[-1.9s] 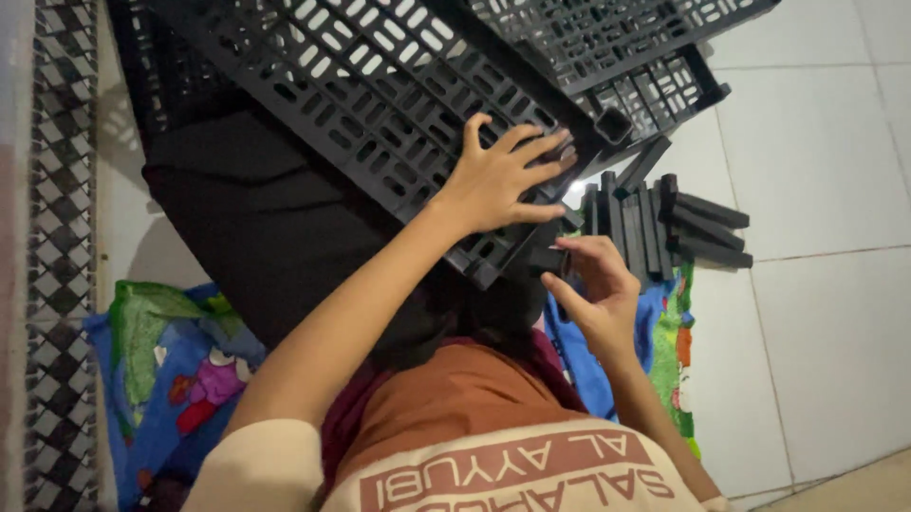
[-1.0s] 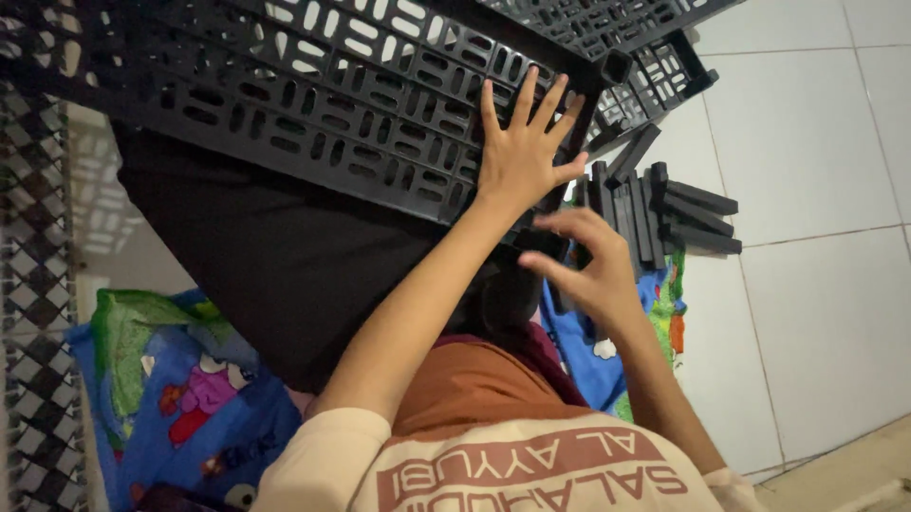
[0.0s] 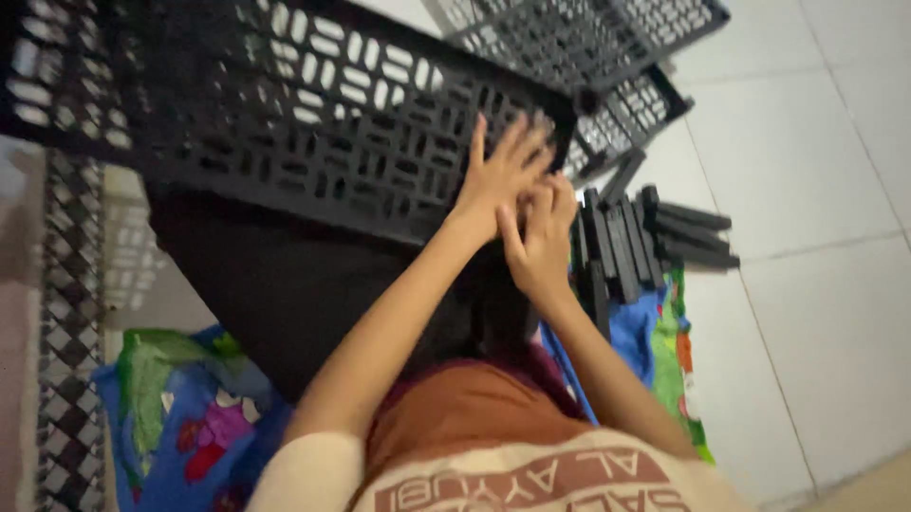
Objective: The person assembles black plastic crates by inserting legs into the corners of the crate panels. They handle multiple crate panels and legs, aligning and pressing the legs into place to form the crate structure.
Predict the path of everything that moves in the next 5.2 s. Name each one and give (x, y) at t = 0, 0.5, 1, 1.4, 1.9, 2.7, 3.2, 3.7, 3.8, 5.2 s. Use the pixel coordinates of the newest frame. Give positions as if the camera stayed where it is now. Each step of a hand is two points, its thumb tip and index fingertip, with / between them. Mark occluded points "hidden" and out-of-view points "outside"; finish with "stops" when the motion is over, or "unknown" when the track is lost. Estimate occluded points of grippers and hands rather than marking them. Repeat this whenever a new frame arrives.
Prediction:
black perforated crate panel: (285, 121) (300, 157) (424, 59) outside (463, 55) outside (376, 44) (358, 52) (358, 47) (366, 49)
black perforated crate tray stack: (176, 113) (176, 113) (176, 113) (176, 113) (133, 60) (113, 38) stops
black square plastic leg: hidden hidden hidden hidden hidden hidden (468, 169) (468, 169) (468, 169) (459, 70)
left hand: (534, 192)/(551, 145) (247, 257)/(254, 231) (165, 53)/outside outside (267, 181)/(268, 171) (179, 94)/(188, 67) (246, 37)/(236, 23) (241, 77)/(200, 29) (241, 77)/(199, 28) outside
right hand: (505, 209)/(524, 196) (578, 243)/(546, 234) (728, 119)/(777, 129) (765, 97)/(783, 102) (605, 55)/(628, 56) outside/(587, 11) (508, 10)/(510, 13) (495, 24)/(495, 28) (493, 19)/(493, 22) (459, 57)/(465, 58)

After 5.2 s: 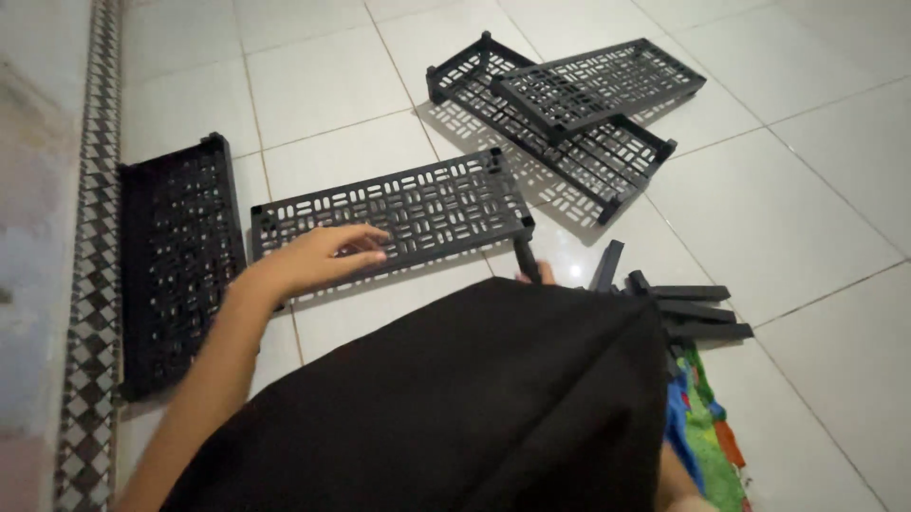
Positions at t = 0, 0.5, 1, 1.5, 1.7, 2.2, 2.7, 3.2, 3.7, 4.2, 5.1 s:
black perforated crate panel: (391, 223) (391, 223) (391, 223) (391, 223) (391, 223) (391, 223) (391, 223) (391, 223) (391, 223) (391, 223) (414, 206)
black square plastic leg: (528, 265) (552, 306) (547, 305) (592, 309) (591, 311) (583, 314) (510, 247) (348, 180) (311, 168) (346, 218) (300, 225)
black square plastic leg: hidden hidden hidden hidden hidden (636, 363) (640, 198) (404, 161) (420, 210) (388, 199) (358, 228)
black square plastic leg: hidden hidden hidden hidden hidden (672, 373) (619, 214) (417, 170) (427, 214) (393, 201) (374, 181)
black square plastic leg: hidden hidden hidden hidden hidden (687, 366) (638, 227) (420, 167) (430, 213) (395, 199) (396, 181)
left hand: (377, 258)/(384, 237) (439, 302)/(443, 284) (553, 311)/(550, 281) (599, 296)/(592, 298) (602, 303)/(595, 306) (595, 303)/(588, 306) (521, 202)/(522, 206) (360, 140)/(367, 151) (301, 158)/(303, 160) (338, 215)/(348, 210) (321, 212)/(317, 223)
right hand: (524, 248)/(529, 245) (532, 293)/(547, 288) (522, 324)/(543, 311) (622, 389)/(666, 365) (623, 384)/(655, 349) (618, 372)/(636, 341) (594, 206)/(613, 182) (418, 186)/(420, 169) (433, 227)/(442, 208) (398, 223)/(398, 195) (435, 276)/(394, 264)

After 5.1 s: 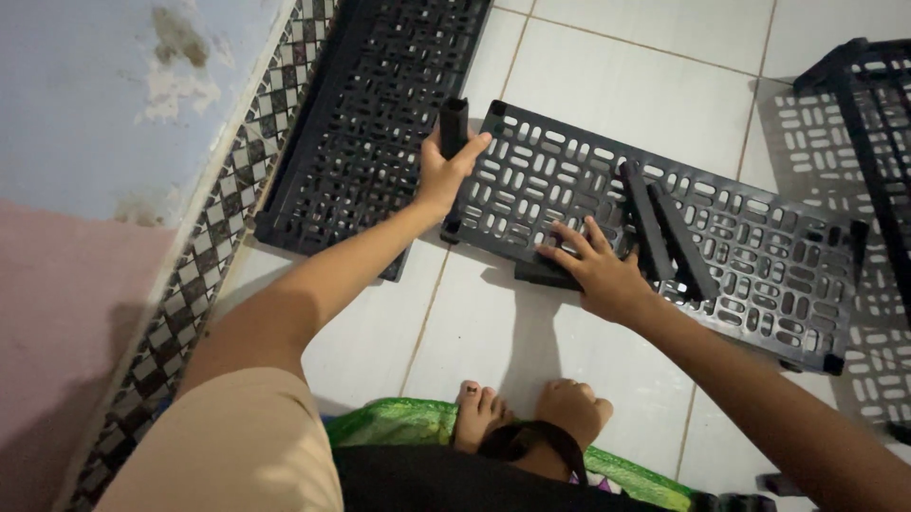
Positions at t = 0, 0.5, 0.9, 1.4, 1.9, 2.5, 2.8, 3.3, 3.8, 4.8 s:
black perforated crate panel: (655, 235) (666, 213) (676, 215) (702, 257) stops
black square plastic leg: (453, 154) (470, 173) (485, 186) (486, 195) (470, 179) (508, 221) (514, 213) (511, 218) (507, 219) (490, 266)
black square plastic leg: (562, 279) (562, 279) (586, 260) (562, 203) (557, 186) hidden hidden hidden hidden (655, 126)
left hand: (485, 137)/(472, 149) (499, 152)/(489, 172) (517, 168)/(504, 183) (524, 167)/(507, 186) (498, 145)/(482, 173) (541, 200)/(523, 218) (533, 211)/(528, 203) (541, 205)/(529, 212) (535, 203)/(520, 216) (528, 267)/(503, 271)
right hand: (584, 296)/(540, 250) (610, 282)/(566, 230) (607, 284)/(565, 233) (605, 203)/(606, 188) (613, 154)/(615, 135) (606, 68)/(629, 94) (563, 119)/(591, 159) (566, 76)/(591, 113) (562, 107)/(584, 116) (630, 69)/(638, 72)

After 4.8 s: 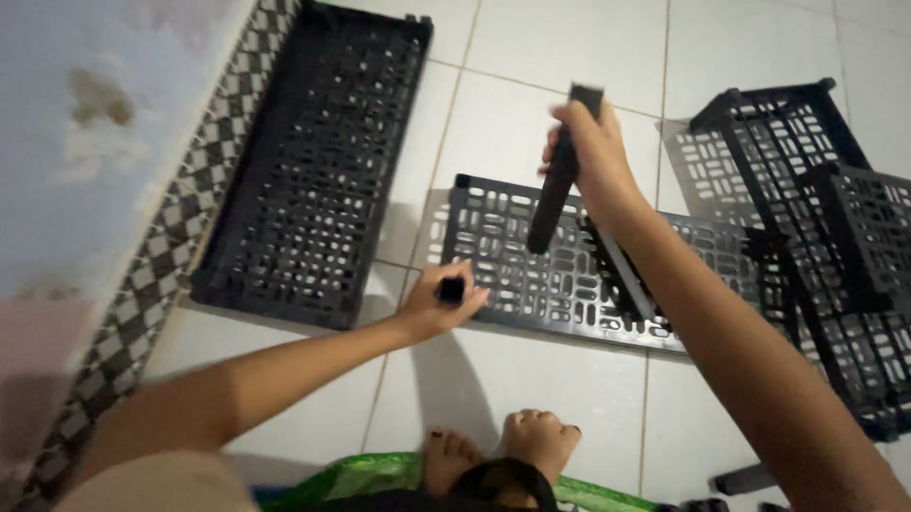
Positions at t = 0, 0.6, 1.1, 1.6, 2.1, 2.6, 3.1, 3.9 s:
black square plastic leg: (448, 294) (454, 364) stops
black square plastic leg: (564, 168) (476, 152) (449, 145) (461, 158) (462, 188) (462, 203) stops
black square plastic leg: (621, 270) (621, 270) (625, 279) (590, 233) (577, 107) (488, 129) (533, 82) (562, 12)
left hand: (484, 294)/(462, 299) (502, 143)/(497, 128) (458, 128)/(455, 117) (496, 140)/(480, 132) (491, 162)/(476, 187) (492, 171)/(485, 183) (489, 173)/(479, 193) (487, 173)/(472, 194)
right hand: (558, 116)/(566, 118) (597, 139)/(605, 142) (609, 287)/(622, 237) (599, 251)/(592, 209) (588, 86)/(606, 65) (472, 65)/(494, 109) (523, 44)/(534, 76) outside/(551, 9)

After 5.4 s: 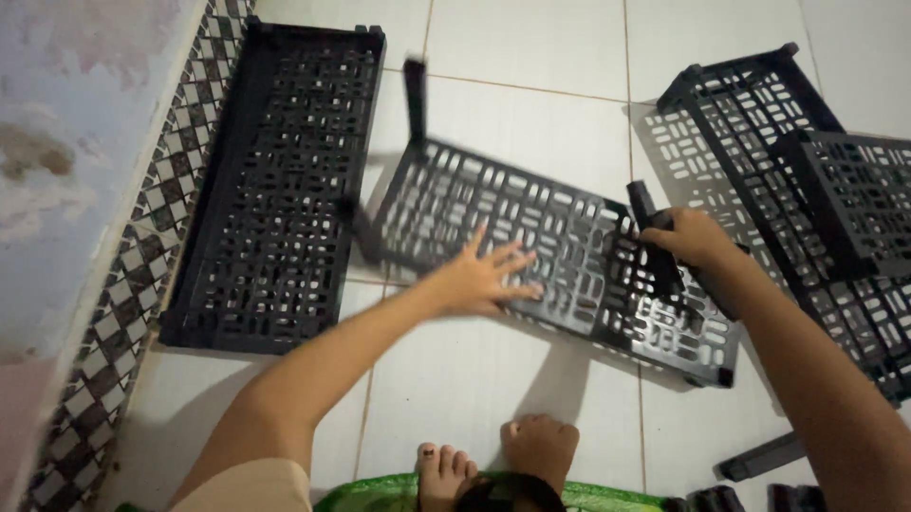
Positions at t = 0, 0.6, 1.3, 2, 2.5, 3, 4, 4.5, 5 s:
black perforated crate panel: (548, 256) (495, 175) (544, 149) stops
black square plastic leg: (360, 230) (464, 21) outside stops
black square plastic leg: (416, 102) (564, 26) outside stops
black square plastic leg: (697, 267) (578, 289) (579, 317) (563, 276) (547, 273) (565, 260) (535, 189) (545, 170) (557, 161)
black square plastic leg: (653, 238) (537, 269) (497, 200) (521, 252) (492, 219) (483, 234) (485, 239) stops
left hand: (498, 311)/(537, 291) (461, 236)/(438, 197) (512, 157)/(520, 149) (510, 255)/(532, 218) (516, 249)/(519, 244) (516, 234)/(493, 244) (506, 241)/(492, 251) stops
right hand: (645, 238)/(658, 233) (533, 261)/(533, 278) (510, 347)/(522, 316) (547, 290)/(545, 277) (516, 281)/(527, 272) (534, 252)/(557, 267) (505, 161)/(517, 182) (506, 145)/(530, 178) (527, 131)/(532, 117)

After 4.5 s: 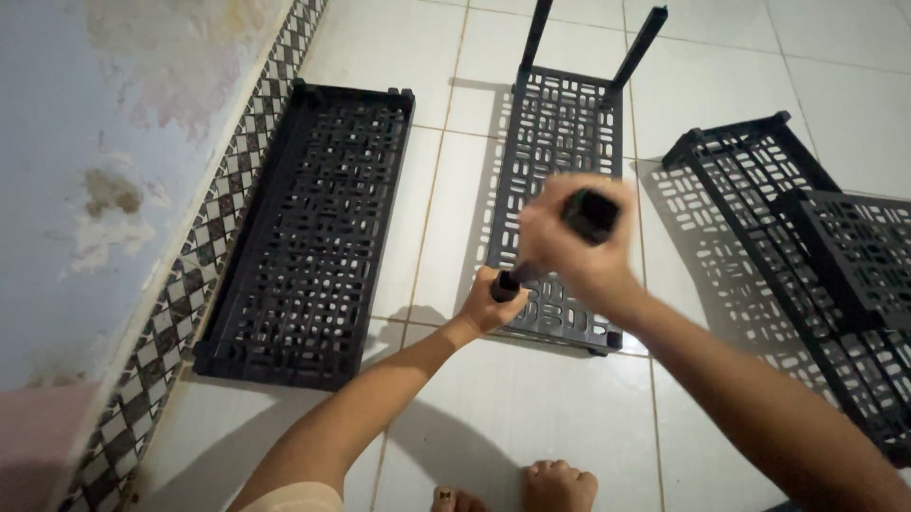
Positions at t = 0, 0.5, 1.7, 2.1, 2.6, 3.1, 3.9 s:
black square plastic leg: (565, 238) (576, 228) (617, 306) (605, 323) (613, 312) (610, 314) (566, 324)
black square plastic leg: (503, 292) (504, 290) (463, 279) (461, 281) (476, 287) stops
black square plastic leg: (776, 509) (776, 509) (776, 509) (776, 509) (776, 509) (776, 509) (730, 277)
left hand: (527, 294)/(509, 304) (523, 295)/(511, 301) (484, 279)/(470, 282) (483, 279)/(471, 282) (484, 233)/(485, 218) (637, 339)/(630, 274) (601, 323)/(573, 329)
right hand: (530, 213)/(552, 244) (548, 201)/(553, 190) (605, 301)/(614, 307) (583, 333)/(600, 330) (594, 320)/(603, 319) (771, 434)/(808, 470) (681, 286)/(700, 278)

